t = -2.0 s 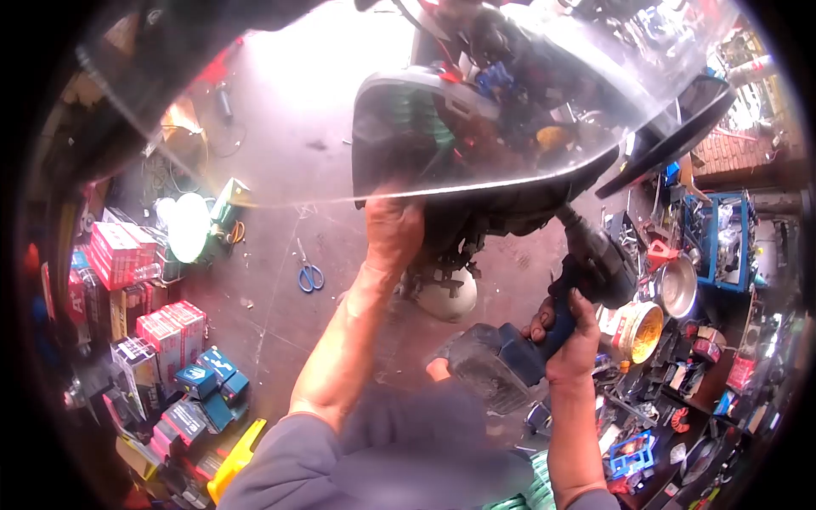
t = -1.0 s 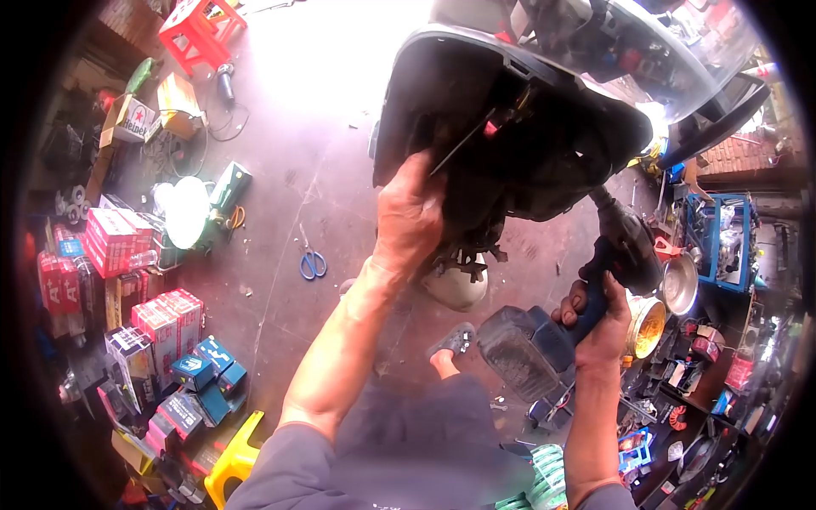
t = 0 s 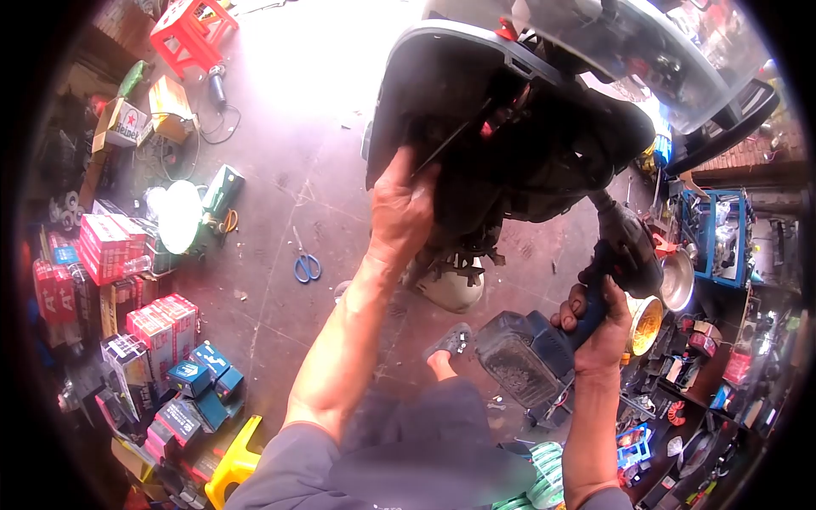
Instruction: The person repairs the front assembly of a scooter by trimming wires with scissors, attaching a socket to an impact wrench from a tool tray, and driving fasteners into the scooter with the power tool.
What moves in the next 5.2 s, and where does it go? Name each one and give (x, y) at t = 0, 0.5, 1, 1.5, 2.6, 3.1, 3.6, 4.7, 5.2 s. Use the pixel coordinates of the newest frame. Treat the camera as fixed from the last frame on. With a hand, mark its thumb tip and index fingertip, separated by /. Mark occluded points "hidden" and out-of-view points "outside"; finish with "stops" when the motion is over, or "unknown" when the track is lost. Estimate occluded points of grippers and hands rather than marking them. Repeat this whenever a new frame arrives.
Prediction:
flat metal spanner: (444, 147) (453, 141) (456, 121) (459, 95) (443, 117) (418, 188) (424, 184) (447, 104) (419, 254)
left hand: (432, 164)/(434, 146) (434, 160)/(438, 142) (451, 126)/(451, 113) (478, 100)/(479, 86) (467, 116)/(471, 104) (376, 205)/(387, 200) (402, 197)/(410, 185) (478, 103)/(481, 90) (434, 291)/(430, 292)
right hand: (612, 277)/(588, 279) (614, 278)/(586, 277) (615, 276)/(591, 280) (616, 276)/(596, 285) stops

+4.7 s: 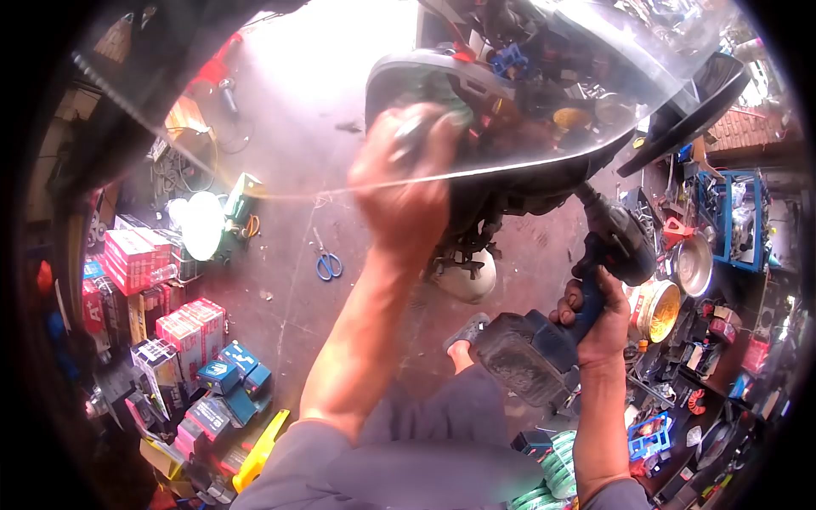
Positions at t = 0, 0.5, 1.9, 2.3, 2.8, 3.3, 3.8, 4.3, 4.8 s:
flat metal spanner: (411, 131) (414, 254) hidden hidden hidden hidden hidden hidden hidden
left hand: (437, 127)/(441, 114) (427, 286)/(426, 287) (443, 122)/(440, 121) (441, 148)/(438, 142) (447, 128)/(447, 124) (440, 141)/(442, 135) (437, 145)/(442, 140) (438, 144)/(440, 140) (439, 144)/(449, 133)

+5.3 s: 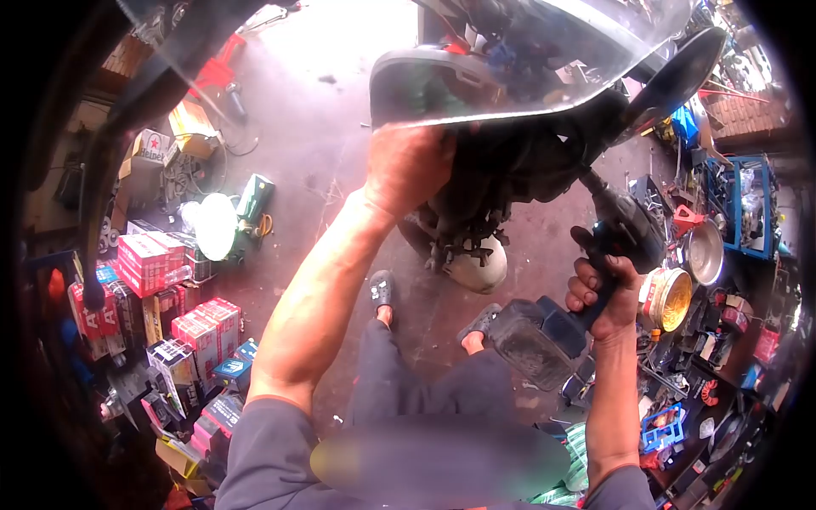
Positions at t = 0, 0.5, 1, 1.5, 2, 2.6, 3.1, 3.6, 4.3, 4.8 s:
cordless impact wrench: (604, 252) (612, 259) (632, 310) (561, 297) (507, 294) (505, 290) (505, 290) (505, 290) (505, 290) hidden
long dark metal rod: hidden hidden hidden hidden hidden (590, 180) (606, 232) (577, 206) hidden hidden
left hand: (453, 132)/(454, 117) (451, 129)/(449, 118) (456, 129)/(451, 119) (427, 127)/(427, 107) (405, 119)/(408, 90) (438, 131)/(436, 112) (450, 131)/(456, 110) (440, 140)/(448, 127) (451, 134)/(450, 117) (448, 139)/(449, 120)
right hand: (614, 254)/(578, 232) (615, 256)/(577, 233) (633, 311)/(607, 282) (546, 288)/(550, 287) (503, 286)/(506, 289) (591, 183)/(579, 173) (634, 240)/(616, 252) (563, 202)/(559, 188) (535, 123)/(509, 115) (542, 120)/(515, 104)

